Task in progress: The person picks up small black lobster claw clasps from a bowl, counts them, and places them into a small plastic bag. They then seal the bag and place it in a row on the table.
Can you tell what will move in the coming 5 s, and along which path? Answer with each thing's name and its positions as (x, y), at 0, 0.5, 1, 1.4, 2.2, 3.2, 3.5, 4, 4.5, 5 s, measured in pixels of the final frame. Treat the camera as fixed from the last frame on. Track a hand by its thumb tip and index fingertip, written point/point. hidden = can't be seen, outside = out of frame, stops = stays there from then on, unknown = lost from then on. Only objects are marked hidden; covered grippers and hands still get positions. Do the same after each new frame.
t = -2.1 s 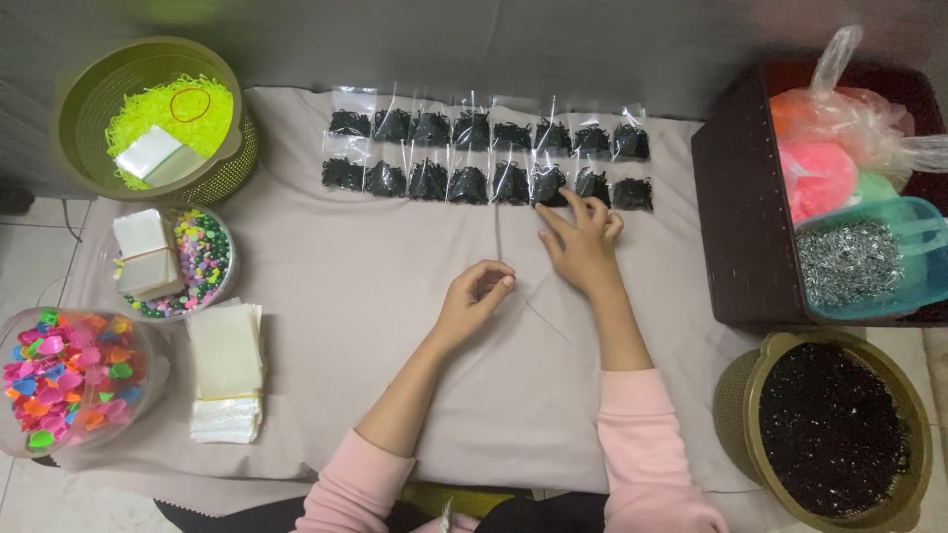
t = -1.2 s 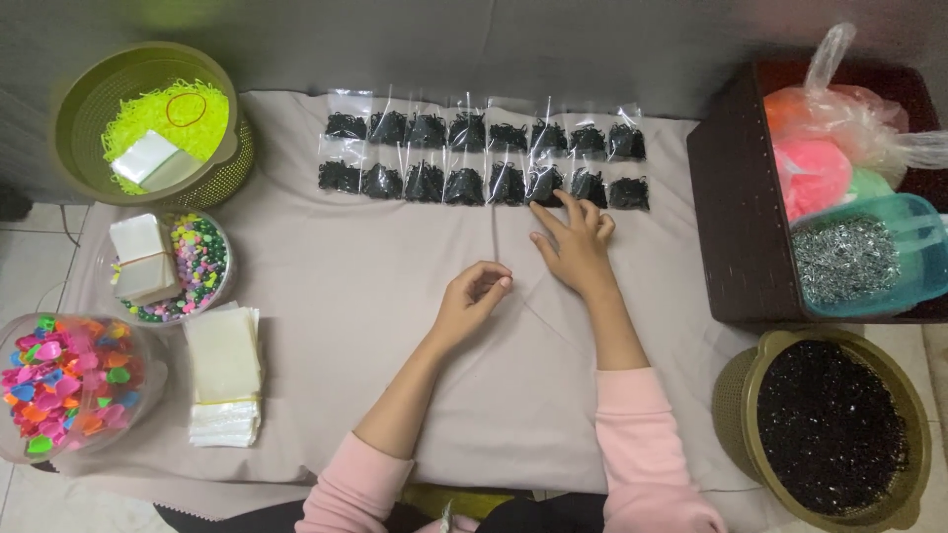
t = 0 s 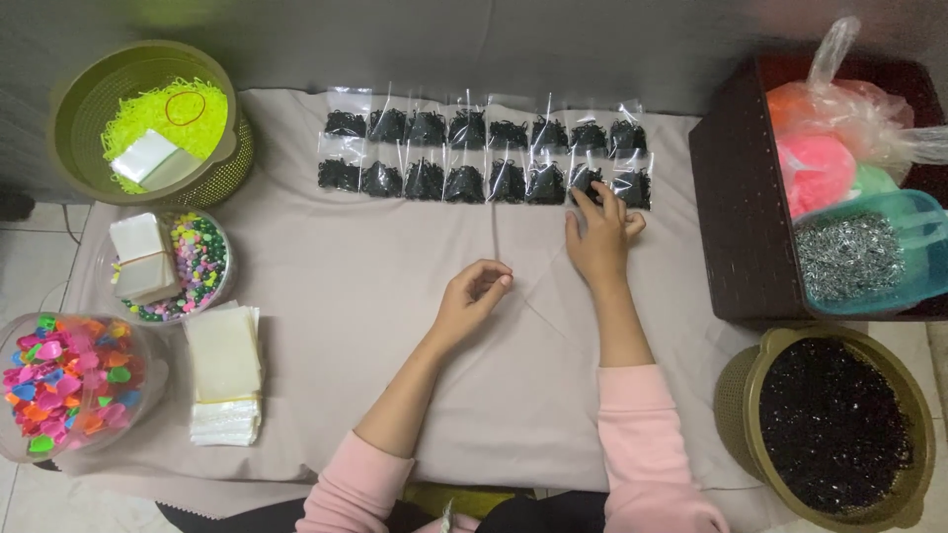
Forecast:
left hand: (509, 278)/(511, 272) (509, 276)/(511, 270) (510, 277)/(512, 271) (509, 278)/(512, 271) (508, 278)/(511, 272) (507, 280)/(509, 273) (506, 279)/(509, 273) (515, 317)/(520, 294) (252, 371)/(221, 347) (240, 372)/(233, 373)
right hand: (571, 215)/(574, 193) (605, 207)/(611, 185) (610, 209)/(629, 187) (612, 208)/(630, 186) (570, 218)/(572, 195) (616, 208)/(627, 177) (615, 209)/(622, 185) (622, 207)/(641, 179) (588, 259)/(606, 232) (591, 259)/(605, 233)

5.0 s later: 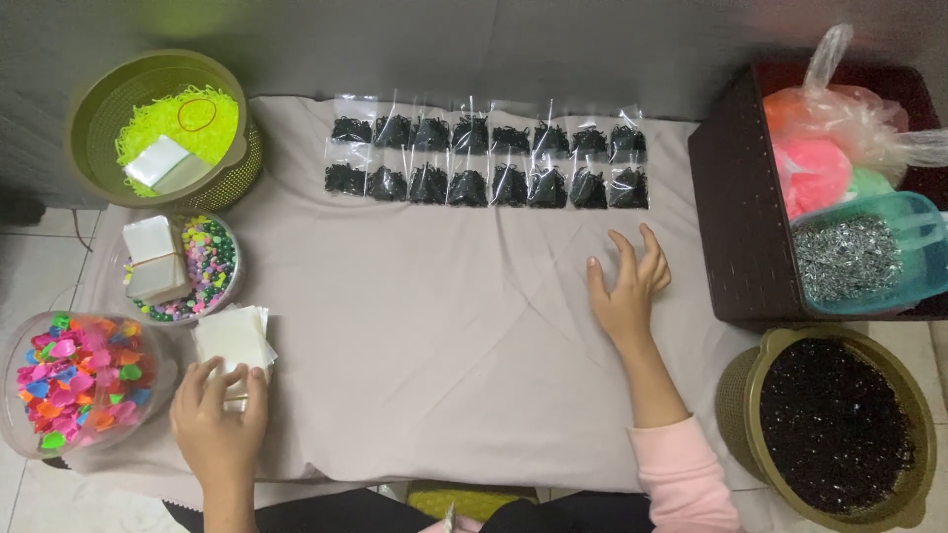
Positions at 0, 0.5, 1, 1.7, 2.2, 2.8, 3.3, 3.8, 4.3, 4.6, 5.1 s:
small clear plastic bag: (231, 370) (235, 391) (463, 324) (535, 308) (539, 296) (547, 292) (541, 292) (534, 296) (526, 302) (531, 306) (536, 296)
small clear plastic bag: (231, 373) (235, 394) (460, 327) (431, 315) (220, 374) (213, 374) stops
left hand: (248, 373)/(241, 375) (229, 386)/(233, 379) (459, 308)/(433, 294) (413, 302)/(406, 297) (207, 348)/(199, 331) (196, 373)/(210, 342) (553, 314)/(532, 263) (538, 298)/(541, 294) (516, 280)/(512, 277) (526, 292)/(512, 292) (525, 291)/(502, 299)
right hand: (593, 263)/(608, 237) (590, 263)/(601, 239) (580, 266)/(593, 243) (535, 314)/(541, 309) (546, 307)/(552, 308) (547, 296)/(559, 276) (535, 305)/(541, 295) (535, 314)/(543, 298) (529, 317)/(528, 310) (536, 312)/(542, 312) (543, 302)/(571, 264)

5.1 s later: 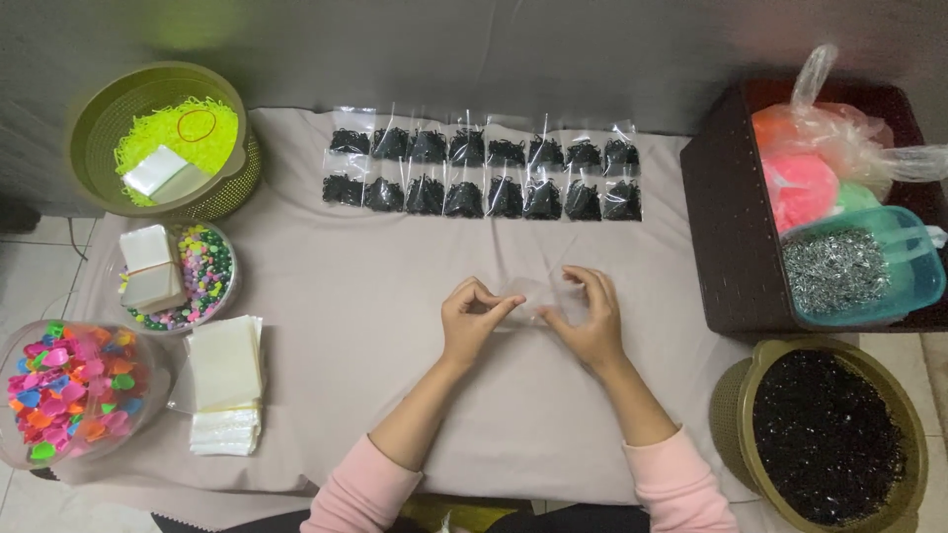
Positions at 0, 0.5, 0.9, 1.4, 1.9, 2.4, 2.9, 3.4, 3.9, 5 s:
small clear plastic bag: (530, 302) (523, 301) (529, 296) (529, 298) (534, 304) (532, 301) (530, 295) (530, 290) (514, 286) (514, 287)
left hand: (519, 297)/(497, 305) (531, 317)/(512, 321) (525, 300)/(500, 260) (512, 283)/(503, 260) (515, 288)/(518, 279) (508, 280)/(521, 279) (537, 322)/(530, 286) (521, 297)/(514, 280) (504, 285)/(501, 268) (506, 286)/(501, 267)
right hand: (537, 308)/(564, 270) (530, 318)/(523, 309) (542, 306)/(545, 299) (555, 314)/(536, 302) (538, 318)/(535, 303) (546, 320)/(536, 305) (550, 315)/(537, 298) (558, 296)/(552, 286) (749, 410)/(783, 408) (840, 380)/(858, 380)

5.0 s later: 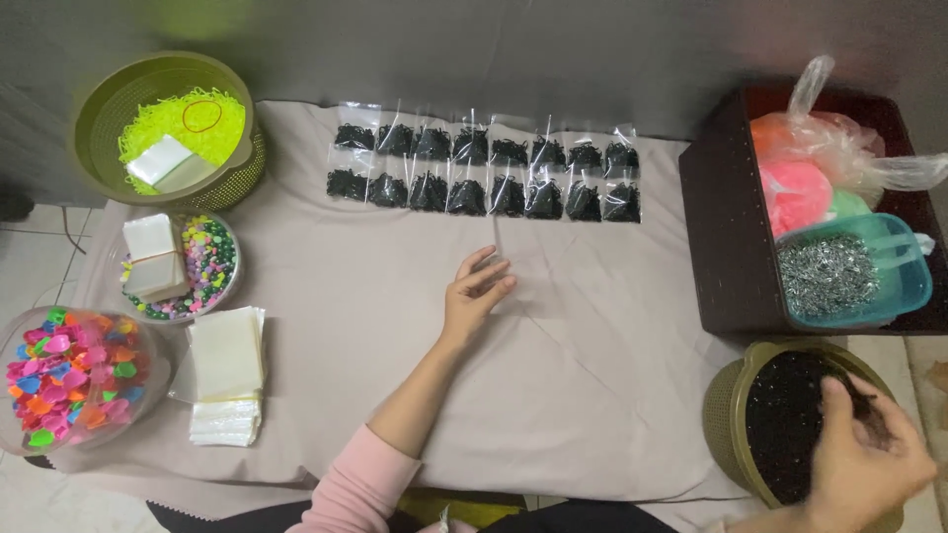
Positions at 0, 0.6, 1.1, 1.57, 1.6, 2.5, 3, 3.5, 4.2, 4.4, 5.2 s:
bunch of small black clasps: (868, 415) (556, 264) (547, 271) (542, 280) (542, 280) (519, 292) stops
left hand: (511, 283)/(506, 264) (523, 283)/(512, 263) (524, 285)/(514, 266) (527, 289)/(518, 262) (527, 290)/(518, 261) (539, 316)/(527, 264) (536, 315)/(522, 262) (535, 314)/(522, 262) (535, 315)/(519, 261) stops
right hand: (836, 380)/(854, 380) (561, 261)/(571, 255) (547, 276)/(552, 263) (548, 288)/(547, 276) (547, 287)/(546, 276) (539, 297)/(534, 284) (549, 288)/(527, 292) (550, 294)/(535, 298) (564, 281)/(546, 289) (557, 284)/(536, 292) (574, 320)/(570, 303)

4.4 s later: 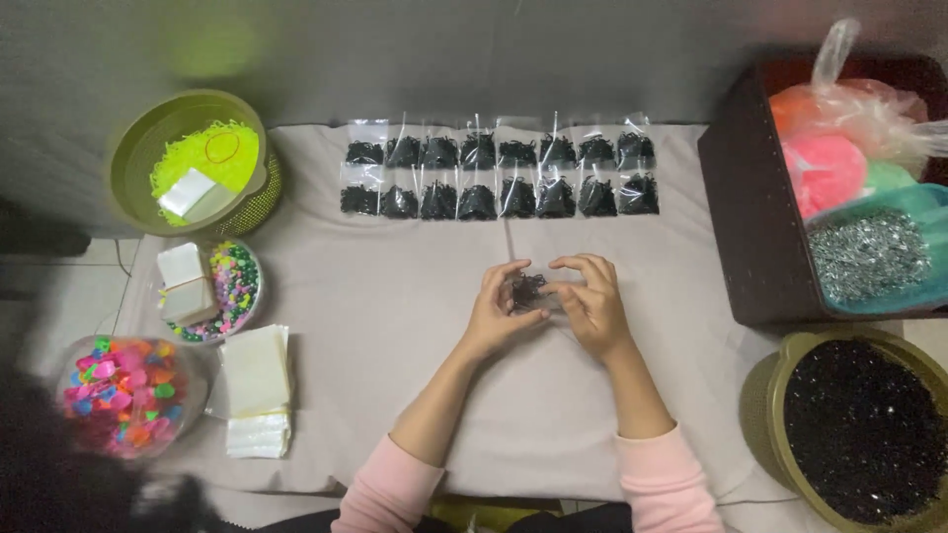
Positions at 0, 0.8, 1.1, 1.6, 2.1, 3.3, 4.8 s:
right hand: (563, 285)/(544, 294) (589, 320)/(584, 302) (563, 285)/(566, 278) (570, 275)/(565, 272) (577, 273)/(558, 284) (563, 279)/(572, 273) (585, 284)/(553, 291)

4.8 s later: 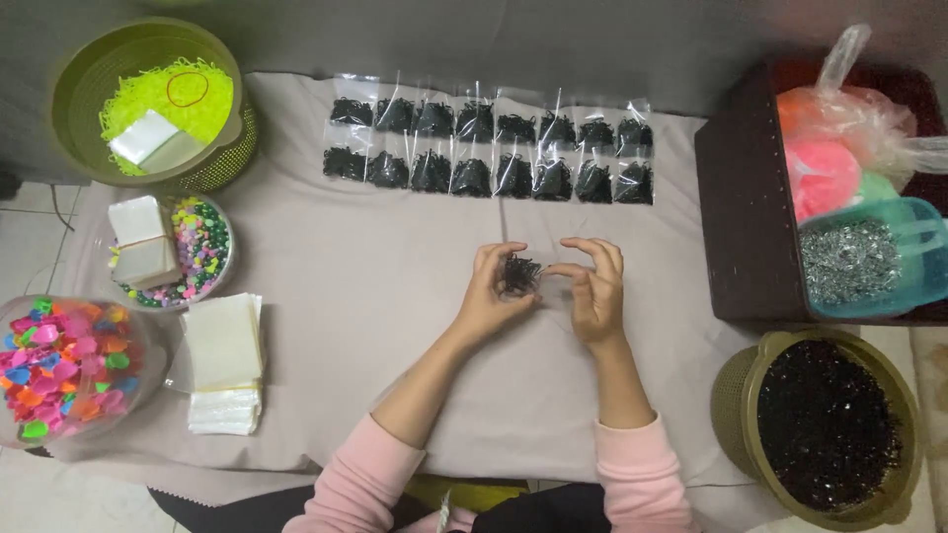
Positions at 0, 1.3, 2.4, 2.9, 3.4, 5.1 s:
small clear plastic bag: (529, 278) (529, 284) (527, 279) (518, 279) (523, 276) (508, 263)
bunch of small black clasps: (518, 274) (516, 280) (514, 276) (508, 278) (512, 274) (499, 261)
left hand: (534, 301)/(524, 249) (532, 302)/(530, 252) (535, 304)/(527, 253) (532, 304)/(520, 254) (535, 299)/(524, 248) (526, 283)/(503, 236)
right hand: (583, 269)/(547, 274) (578, 266)/(544, 284) (562, 277)/(527, 270) (551, 286)/(522, 272) (578, 278)/(540, 269) (849, 383)/(856, 383)

